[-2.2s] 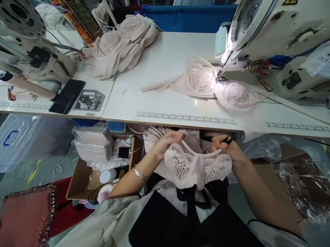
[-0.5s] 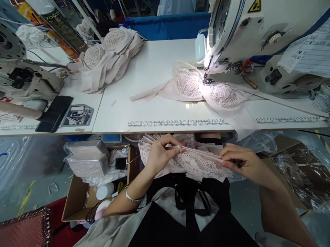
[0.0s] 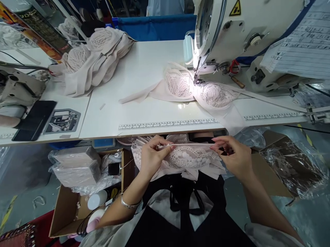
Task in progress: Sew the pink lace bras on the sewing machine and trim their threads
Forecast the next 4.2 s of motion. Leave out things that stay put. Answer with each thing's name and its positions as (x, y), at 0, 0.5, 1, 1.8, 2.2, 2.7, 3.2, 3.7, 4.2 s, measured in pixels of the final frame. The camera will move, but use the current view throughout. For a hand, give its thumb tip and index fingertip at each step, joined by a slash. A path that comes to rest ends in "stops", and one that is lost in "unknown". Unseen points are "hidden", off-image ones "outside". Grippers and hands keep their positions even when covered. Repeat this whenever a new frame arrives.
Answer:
pink lace bra: (192, 159) (202, 163) (202, 163) (209, 161) stops
black thread snips: (224, 149) (234, 154) (229, 157) (240, 149) (244, 146) (257, 145) (254, 138) (227, 145) (226, 142)
left hand: (175, 145)/(172, 145) (191, 168)/(191, 153) (201, 153)/(193, 160) (200, 152)/(195, 160) (204, 155)/(203, 163) (206, 151)/(197, 158) (222, 149)/(211, 154) (224, 146)/(216, 152) (222, 145)/(214, 150)
right hand: (211, 145)/(212, 144) (215, 156)/(219, 162) (209, 161)/(215, 155) (221, 145)/(229, 152) (223, 141)/(225, 136) (230, 147)/(232, 153) (231, 135)/(225, 143) (221, 141)/(215, 143) (227, 138)/(223, 139)

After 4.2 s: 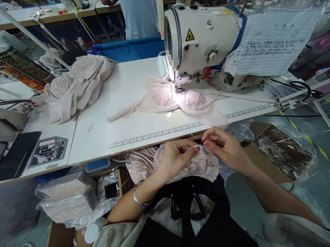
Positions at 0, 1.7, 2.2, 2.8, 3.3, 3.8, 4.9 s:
pink lace bra: (201, 163) (165, 156) (163, 156) (160, 154) stops
pink lace bra: (177, 98) (177, 98) (177, 98) (186, 107) (189, 113) stops
black thread snips: (207, 143) hidden hidden (212, 113) (196, 95) (190, 101) (191, 99)
left hand: (204, 147)/(201, 152) (161, 174)/(159, 160) unknown

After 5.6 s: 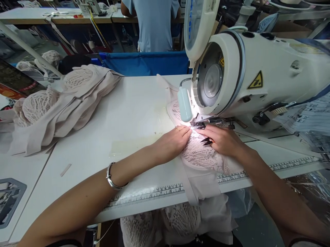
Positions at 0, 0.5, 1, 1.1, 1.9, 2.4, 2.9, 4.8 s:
pink lace bra: (192, 134) (189, 137) (188, 135) (187, 135) (178, 125) (177, 122) (176, 119) (160, 106)
black thread snips: (207, 141) (205, 143) (212, 144) (212, 145) (211, 146) (211, 147) (211, 148) (211, 144)
left hand: (186, 138)/(193, 133) (181, 131)/(190, 130) (194, 145)/(196, 145) (194, 144)/(197, 142) (185, 134)/(190, 139) (187, 134)/(190, 136) (188, 139)/(189, 134) (166, 120)/(162, 108)
right hand: (214, 138)/(195, 131) (212, 137)/(195, 131) (208, 135)/(200, 140) (206, 136)/(199, 140) (211, 135)/(195, 137) (208, 135)/(194, 138) (207, 136)/(194, 139) (214, 137)/(200, 140)

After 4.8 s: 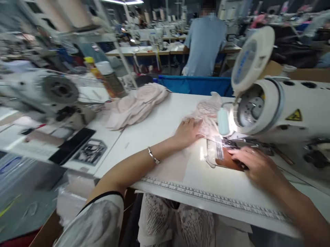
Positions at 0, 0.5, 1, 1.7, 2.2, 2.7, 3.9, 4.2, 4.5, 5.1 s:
pink lace bra: (135, 102) (135, 99) (196, 187) (210, 188) (212, 192) (202, 202) (236, 187) (232, 186) (235, 190) (236, 193)
black thread snips: (240, 164) hidden hidden (229, 182) (220, 186) (220, 199) (254, 169) (234, 152) (233, 158) (228, 158)
left hand: (198, 131)/(197, 121) (123, 102)/(124, 99) (174, 136)/(185, 124) (204, 195)/(197, 202) (203, 189)/(195, 203) unknown

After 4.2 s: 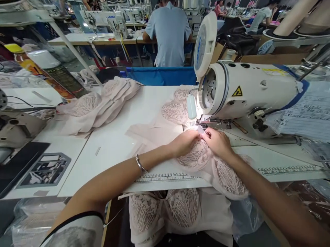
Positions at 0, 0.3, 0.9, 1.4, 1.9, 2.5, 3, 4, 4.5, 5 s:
pink lace bra: (209, 163) (211, 165) (211, 167) (211, 167) (210, 167) (205, 155) (202, 162) (202, 148) (201, 144) (203, 144)
black thread snips: (207, 134) (207, 139) (203, 141) (202, 141) (204, 138) (200, 136) (213, 159) (210, 142) (209, 140) (216, 147)
left hand: (198, 141)/(202, 142) (202, 152)/(198, 137) (203, 152)/(199, 137) (203, 150)/(198, 133) (202, 148)/(198, 134) (191, 138)/(196, 143) (201, 151)/(197, 147) (200, 147)/(195, 141) (200, 147)/(196, 139) (202, 149)/(198, 139)
right hand: (203, 134)/(206, 139) (204, 137)/(207, 140) (203, 136)/(199, 139) (205, 139)/(198, 133) (204, 137)/(201, 135) (204, 134)/(198, 135) (208, 150)/(215, 158) (214, 141)/(199, 132) (210, 137)/(199, 134) (220, 143)/(205, 138)

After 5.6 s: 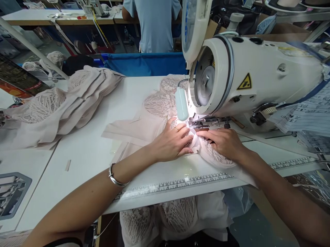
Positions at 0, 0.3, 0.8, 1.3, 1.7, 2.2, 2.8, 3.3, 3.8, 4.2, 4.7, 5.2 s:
pink lace bra: (161, 102) (161, 102) (161, 102) (128, 93) (102, 86) (60, 64) hidden hidden hidden hidden hidden hidden
pink lace bra: (196, 143) (195, 142) (191, 135) (194, 136) stops
black thread snips: (209, 141) (209, 141) (212, 129) (182, 127) (149, 125) (148, 130) (175, 206) outside outside outside outside outside
left hand: (196, 152)/(191, 140) (197, 151)/(190, 139) (183, 122)/(182, 122) unknown
right hand: (212, 137)/(196, 134) (213, 135)/(195, 133) (208, 130)/(206, 124) unknown

